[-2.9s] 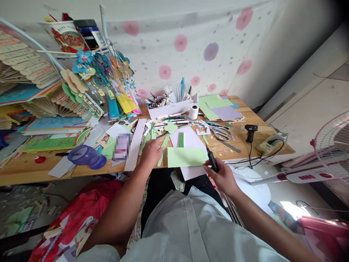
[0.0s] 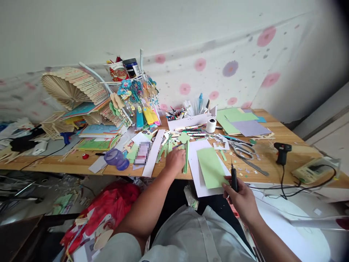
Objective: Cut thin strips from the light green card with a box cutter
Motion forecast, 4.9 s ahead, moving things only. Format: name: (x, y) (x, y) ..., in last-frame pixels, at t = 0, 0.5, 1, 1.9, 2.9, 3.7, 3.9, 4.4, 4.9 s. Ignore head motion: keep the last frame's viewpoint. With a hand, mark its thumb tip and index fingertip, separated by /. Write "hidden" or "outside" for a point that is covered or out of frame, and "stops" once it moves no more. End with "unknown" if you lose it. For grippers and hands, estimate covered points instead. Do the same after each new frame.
black box cutter: (234, 178) (226, 178) (222, 182) (234, 192) (232, 176) (231, 177) (230, 179) (240, 187) (240, 180)
light green card: (211, 167) (207, 167) (210, 169) (210, 167) (209, 166) (208, 163) (208, 164) (207, 170) (204, 171)
long white straightedge strip: (154, 152) (157, 143) (200, 167) (208, 167) (212, 171) (214, 167) (213, 167) (218, 169) (218, 169)
left hand: (181, 153)/(183, 155) (159, 148)/(155, 142) (205, 163)/(203, 154) (206, 170)/(207, 160) (210, 178)/(212, 165) (212, 174)/(211, 161) (212, 173)/(211, 161) (198, 185)/(204, 174) (206, 193)/(207, 184)
right hand: (222, 182)/(225, 179) (215, 184)/(217, 181) (213, 187)/(214, 183) (225, 196)/(224, 190) (222, 182)/(225, 182) (221, 182)/(223, 182) (221, 184)/(223, 183) (229, 192)/(227, 184) (230, 185)/(230, 178)

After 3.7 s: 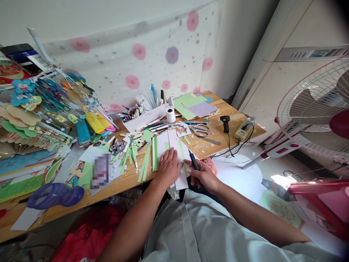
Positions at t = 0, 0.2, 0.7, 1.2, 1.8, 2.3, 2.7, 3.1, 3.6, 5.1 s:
black box cutter: (194, 161) (194, 162) (203, 166) (202, 160) (202, 160) (201, 161) (204, 160) (200, 172) (198, 172) (203, 176)
light green card: (174, 155) (175, 156) (175, 162) (172, 164) (172, 163) (173, 162) (175, 161) (175, 160) (177, 159) (177, 157)
left hand: (181, 163)/(178, 151) (181, 163)/(178, 152) (170, 180)/(173, 168) (179, 183)/(178, 175) (173, 183)/(175, 173) (175, 182)/(176, 173) (179, 180)/(179, 172) (178, 181)/(178, 172) (176, 181)/(176, 167) (184, 170)/(182, 157)
right hand: (187, 169)/(190, 168) (187, 170)/(190, 169) (196, 174)/(194, 167) (195, 168)/(195, 161) (198, 168)/(200, 166) (195, 169)/(199, 167) (196, 166)/(201, 166) (192, 181)/(200, 181) (189, 180)/(194, 179) (192, 184)/(198, 183)

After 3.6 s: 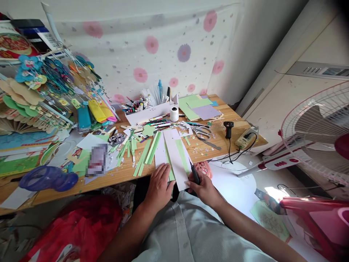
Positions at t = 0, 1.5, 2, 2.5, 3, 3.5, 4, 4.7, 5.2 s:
black box cutter: (195, 174) (199, 179) (202, 181) (202, 181) (202, 181) (202, 180) (206, 181) (204, 181) (202, 177)
left hand: (172, 179)/(173, 165) (181, 170)/(181, 156) (181, 170)/(181, 156) (180, 169)/(180, 156) (180, 169)/(180, 156) (180, 169)/(180, 155) (182, 170)/(182, 155) (174, 165)/(175, 153) (166, 173)/(170, 164)
right hand: (185, 180)/(190, 180) (188, 185)/(193, 185) (192, 186)/(197, 188) (192, 185)/(197, 188) (192, 185)/(197, 188) (192, 185)/(197, 188) (196, 184)/(201, 186) (194, 184)/(199, 185) (192, 182)/(197, 183)

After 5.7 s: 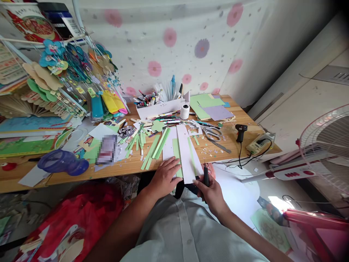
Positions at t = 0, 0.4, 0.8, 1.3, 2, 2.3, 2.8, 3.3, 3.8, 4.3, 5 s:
black box cutter: (206, 175) (206, 176) (206, 174) (206, 175) (206, 176) (205, 175) (206, 175) (206, 176) (211, 172) (203, 159) (194, 144)
left hand: (180, 178)/(184, 167) (181, 177)/(184, 165) (186, 166)/(188, 153) (181, 156)/(187, 149) (179, 156)/(186, 153) (180, 158)/(185, 153) (180, 158)/(185, 152) (183, 157)/(186, 152) (186, 163)/(186, 150) (185, 163)/(186, 149) (188, 165)/(187, 150)
right hand: (194, 179)/(199, 181) (194, 180)/(198, 179) (194, 180)/(199, 179) (194, 180)/(199, 179) (195, 181)/(198, 178) (195, 181)/(198, 178) (195, 181)/(198, 178) (195, 180)/(198, 178) (203, 176)/(200, 175) unknown

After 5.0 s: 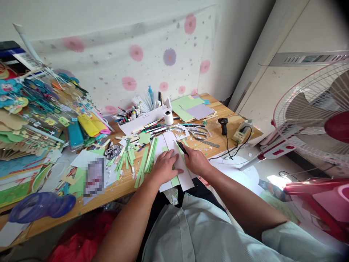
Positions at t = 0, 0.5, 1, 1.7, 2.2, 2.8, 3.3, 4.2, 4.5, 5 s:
black box cutter: (183, 148) (181, 150) (191, 156) (215, 169) (204, 169) (222, 145) (217, 155) (205, 174) (206, 172) (205, 170)
long white straightedge strip: (178, 161) (178, 160) (177, 159) (178, 158) (178, 160) (170, 157) (166, 160) (173, 158) (176, 161) (177, 161)
single thin light green strip: hidden hidden hidden (191, 162) (191, 162) (213, 131) (204, 141) stops
left hand: (182, 171)/(179, 156) (182, 171)/(179, 156) (182, 170)/(180, 156) (182, 169)/(179, 155) (186, 184)/(181, 162) (172, 184)/(173, 171) (163, 188)/(166, 177) (178, 186)/(184, 175) (181, 192)/(186, 182) (182, 195)/(187, 185)

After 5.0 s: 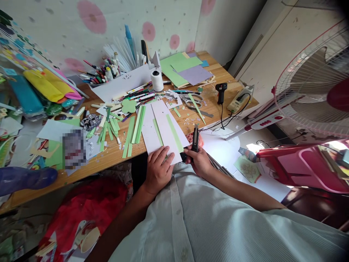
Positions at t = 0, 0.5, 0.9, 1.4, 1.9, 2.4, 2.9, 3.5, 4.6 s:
black box cutter: (195, 140) (196, 139) (195, 139) (192, 140) (190, 143) (181, 139) (188, 136) (200, 135) (199, 136)
long white straightedge strip: (166, 132) (166, 132) (166, 128) (167, 126) (166, 126) (165, 126) (166, 123) stops
left hand: (171, 163)/(177, 154) (172, 162)/(177, 154) (176, 155)/(176, 147) (174, 153)/(176, 146) stops
right hand: (184, 150)/(190, 150) (184, 149)/(190, 149) (183, 148)/(189, 149) (182, 148)/(185, 147) (183, 149)/(184, 148) (179, 150)/(178, 146) (182, 147)/(182, 141) (190, 145)/(194, 146) (189, 144)/(193, 145)

